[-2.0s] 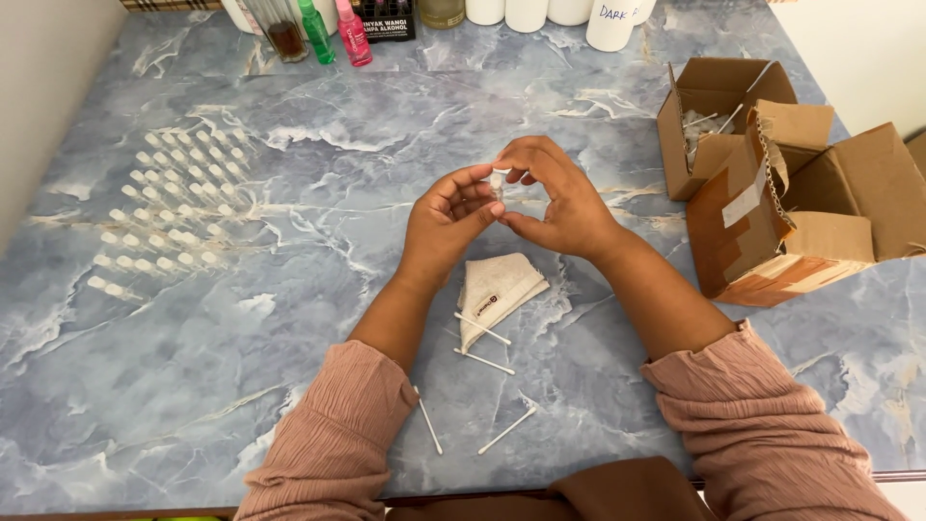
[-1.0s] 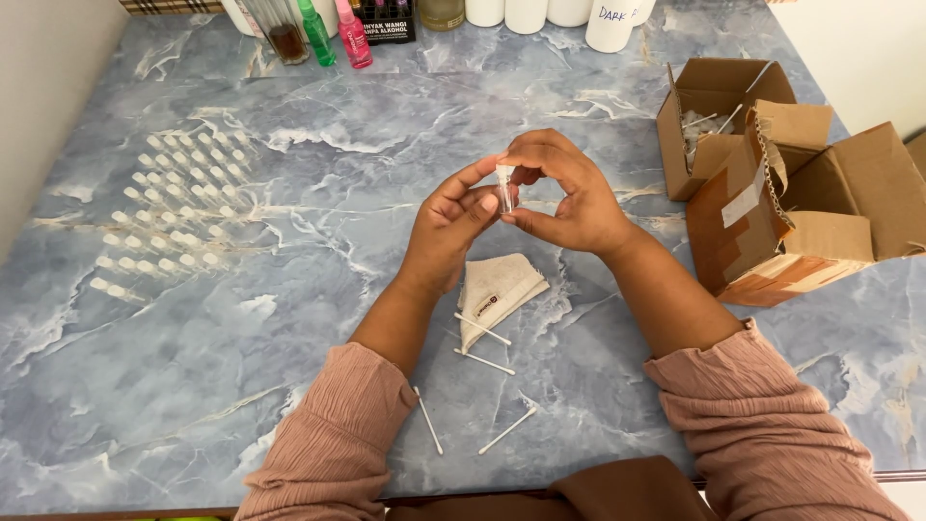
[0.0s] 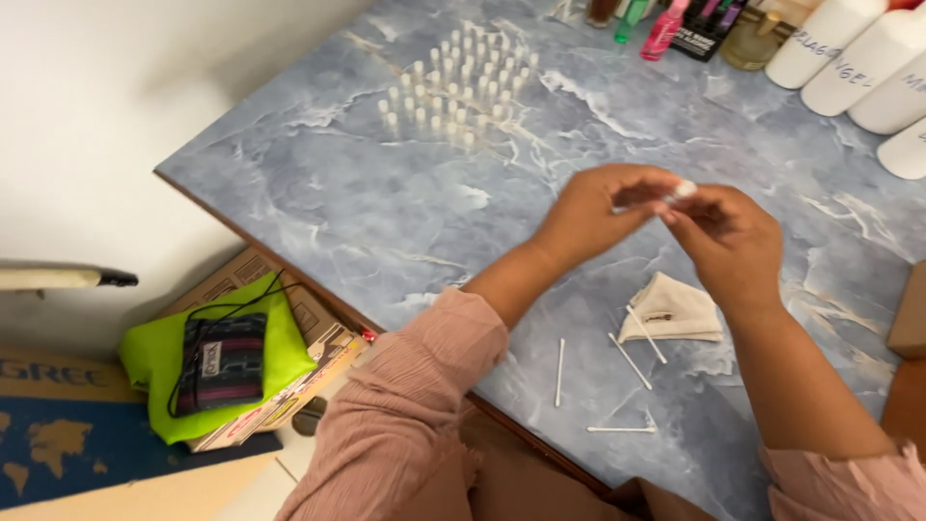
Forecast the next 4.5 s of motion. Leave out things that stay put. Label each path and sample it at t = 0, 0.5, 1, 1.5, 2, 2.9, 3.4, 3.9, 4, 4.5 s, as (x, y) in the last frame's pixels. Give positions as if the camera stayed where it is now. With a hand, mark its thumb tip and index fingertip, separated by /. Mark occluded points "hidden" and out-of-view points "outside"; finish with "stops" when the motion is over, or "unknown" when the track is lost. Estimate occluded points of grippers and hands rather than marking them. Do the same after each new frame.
small glass vial with white cap: (677, 195) (425, 140) (412, 135) (415, 132) (415, 132) (415, 132) (415, 132) (415, 132) (415, 132) hidden
left hand: (668, 205)/(682, 185) (421, 153)/(419, 132) (401, 146)/(407, 130) (398, 145)/(401, 128) (445, 177)/(460, 185) (771, 293)/(801, 268) (770, 295)/(801, 270) (771, 295)/(800, 274) (771, 297)/(800, 276) outside
right hand: (665, 209)/(678, 201) (438, 175)/(435, 139) (415, 168)/(419, 127) (424, 173)/(427, 127) (552, 184)/(544, 161) (713, 289)/(708, 276) (717, 288)/(712, 275) (717, 289)/(711, 277) (716, 291)/(712, 276) outside

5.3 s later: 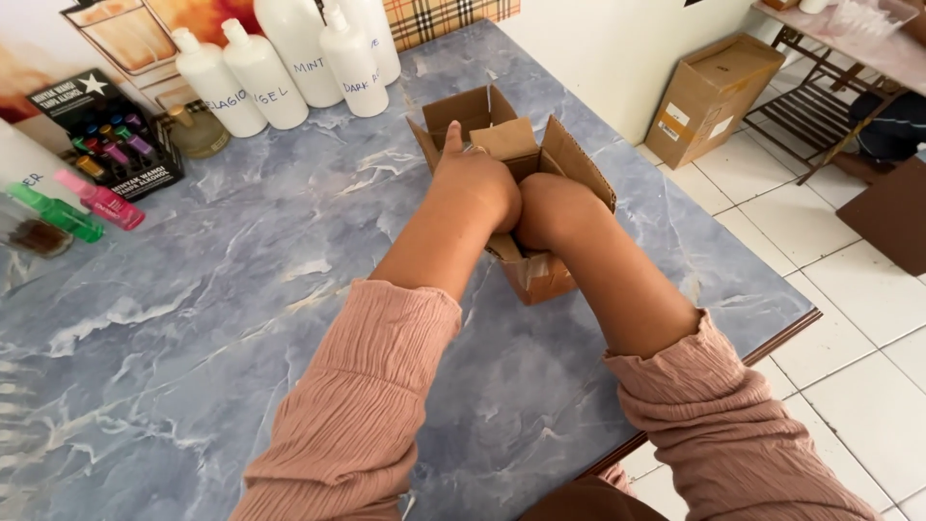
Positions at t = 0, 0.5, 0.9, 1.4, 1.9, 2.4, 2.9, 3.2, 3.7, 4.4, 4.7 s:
small clear uncapped glass vial: hidden hidden hidden hidden hidden hidden (480, 165) (389, 227) (265, 316) (296, 314) (295, 317)
left hand: (500, 197)/(487, 192) (505, 200)/(497, 206) (501, 194)/(502, 199) (504, 196)/(510, 195) (497, 197)/(513, 186) (510, 191)/(507, 176) (483, 180)/(475, 165) (387, 240)/(369, 236) (267, 331)/(247, 322) (296, 330)/(285, 317) (302, 331)/(293, 314)
right hand: (529, 234)/(531, 237) (523, 194)/(522, 198) (524, 193)/(520, 178) (524, 196)/(513, 167) (524, 176)/(509, 138) (516, 178)/(510, 147) (482, 173)/(486, 134) (402, 234)/(396, 190) (288, 312)/(270, 275) (310, 311)/(302, 291) (303, 311)/(296, 294)

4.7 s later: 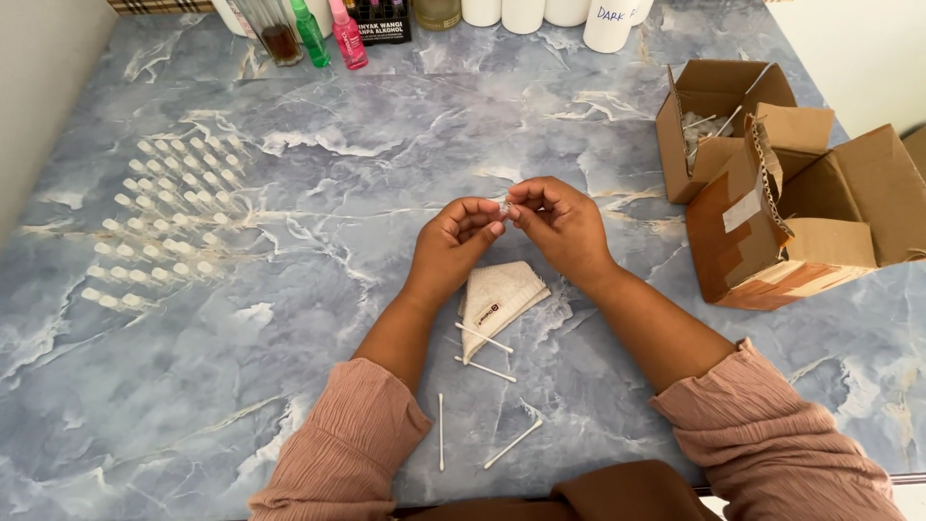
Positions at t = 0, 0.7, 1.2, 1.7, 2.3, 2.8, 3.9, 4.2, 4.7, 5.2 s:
small clear uncapped glass vial: (501, 210) (486, 201) (498, 207) (496, 212) (474, 202) (479, 205) (480, 208) (471, 201) (475, 205) (477, 206)
folded white cloth with logo: (501, 300) (501, 300) (501, 300) (501, 300) (492, 306) (486, 262) (492, 241) (499, 215) (505, 222) (498, 226)
left hand: (502, 225)/(498, 206) (483, 214)/(477, 189) (494, 221)/(487, 186) (488, 217)/(483, 183) (475, 207)/(465, 180) (483, 211)/(477, 189) (491, 219)/(482, 193) (480, 209)/(470, 186) (485, 213)/(474, 192) (485, 214)/(474, 193)
right hand: (510, 208)/(512, 189) (511, 212)/(515, 173) (498, 228)/(501, 193) (493, 232)/(497, 194) (489, 287)/(492, 272) (497, 252)/(505, 237) (507, 216)/(511, 205) (521, 195)/(527, 186) (527, 193)/(528, 185) (501, 244)/(503, 228)

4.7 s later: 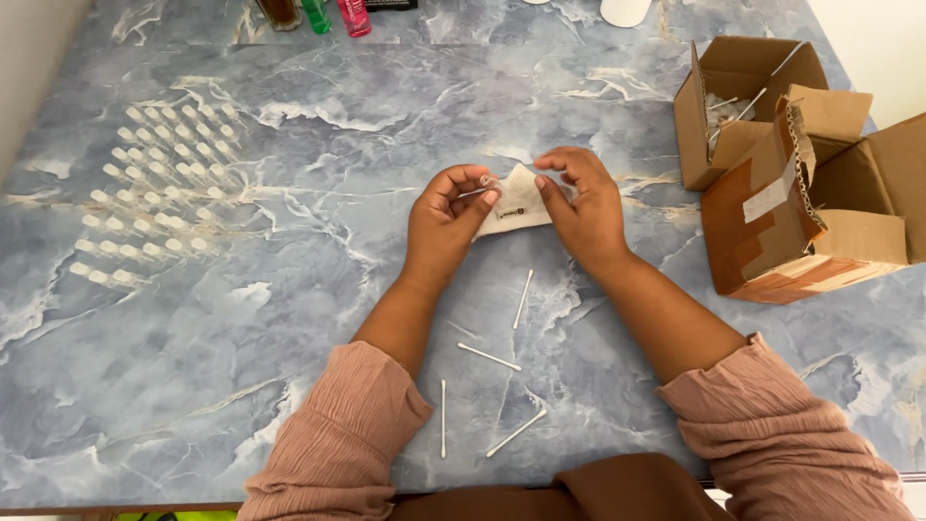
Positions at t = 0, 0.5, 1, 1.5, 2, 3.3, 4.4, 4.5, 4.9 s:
small clear uncapped glass vial: (483, 185) (486, 187) (484, 184) (492, 192) (490, 189) (493, 192) (503, 195) stops
folded white cloth with logo: (515, 204) (506, 208) (550, 176) (524, 229) (515, 215) (503, 223) stops
left hand: (494, 194)/(483, 171) (494, 195)/(483, 173) (493, 193)/(483, 172) (505, 202)/(491, 181) (502, 201)/(492, 177) (499, 194)/(489, 181) (505, 201)/(500, 186) stops
right hand: (538, 174)/(540, 165) (508, 226)/(511, 210) (578, 161)/(567, 150) (521, 192)/(532, 163) (511, 190)/(513, 167) (509, 206)/(513, 178) (513, 206)/(514, 182) (515, 206)/(514, 182) (507, 211)/(506, 191)

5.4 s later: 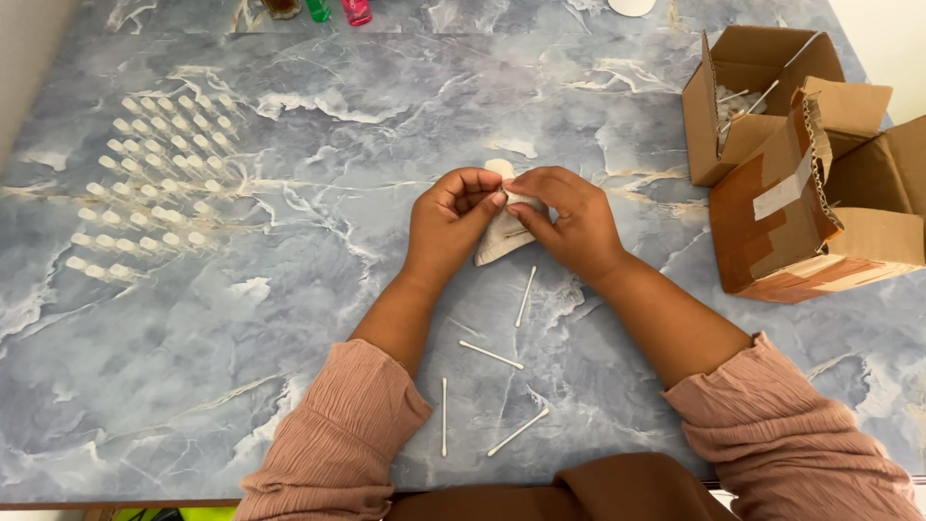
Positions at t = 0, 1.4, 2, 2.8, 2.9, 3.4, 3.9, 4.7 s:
folded white cloth with logo: (503, 226) (504, 223) (504, 220) (505, 219) (508, 220) (510, 215) (520, 216) (492, 296)
left hand: (502, 196)/(497, 179) (497, 186)/(496, 168) (501, 192)/(499, 172) (514, 198)/(507, 176) (511, 198)/(504, 175) (511, 206)/(497, 158) (491, 193)/(482, 155) (501, 194)/(495, 170)
right hand: (510, 207)/(509, 186) (518, 196)/(517, 176) (519, 199)/(521, 177) (513, 204)/(516, 183) (513, 202)/(517, 184) (519, 198)/(518, 194) (532, 193)/(534, 181) (503, 265)/(499, 256)

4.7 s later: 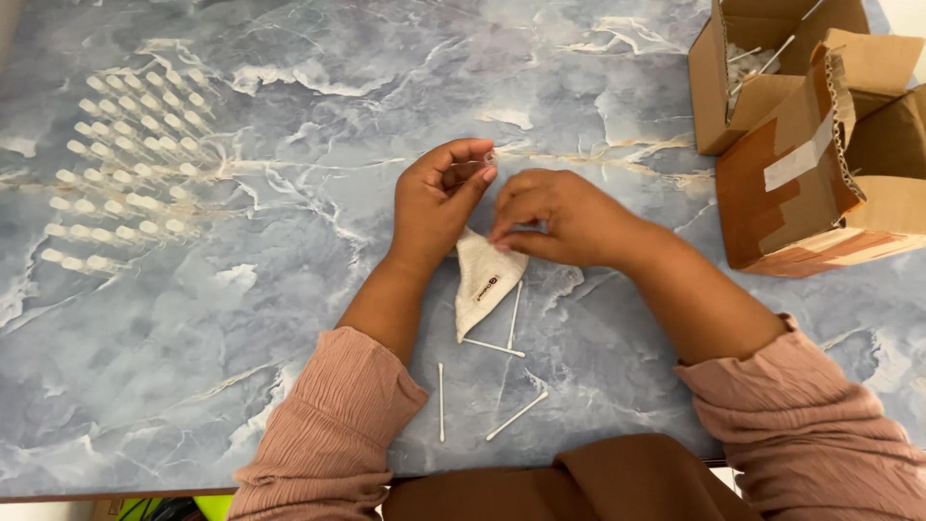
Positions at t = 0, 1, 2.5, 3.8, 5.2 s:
small clear uncapped glass vial: (485, 161) (489, 162) (486, 176) (494, 182) (492, 182)
white cotton swab: (515, 314) (532, 151) (516, 172) (509, 180) (511, 181)
left hand: (494, 169)/(488, 143) (499, 175)/(495, 152) (499, 183)/(492, 151) (502, 190)/(505, 165) (501, 191)/(502, 167)
right hand: (497, 246)/(492, 236) (564, 150)/(572, 149) (542, 166)/(543, 167) (527, 178)/(536, 178) (531, 175)/(545, 189)

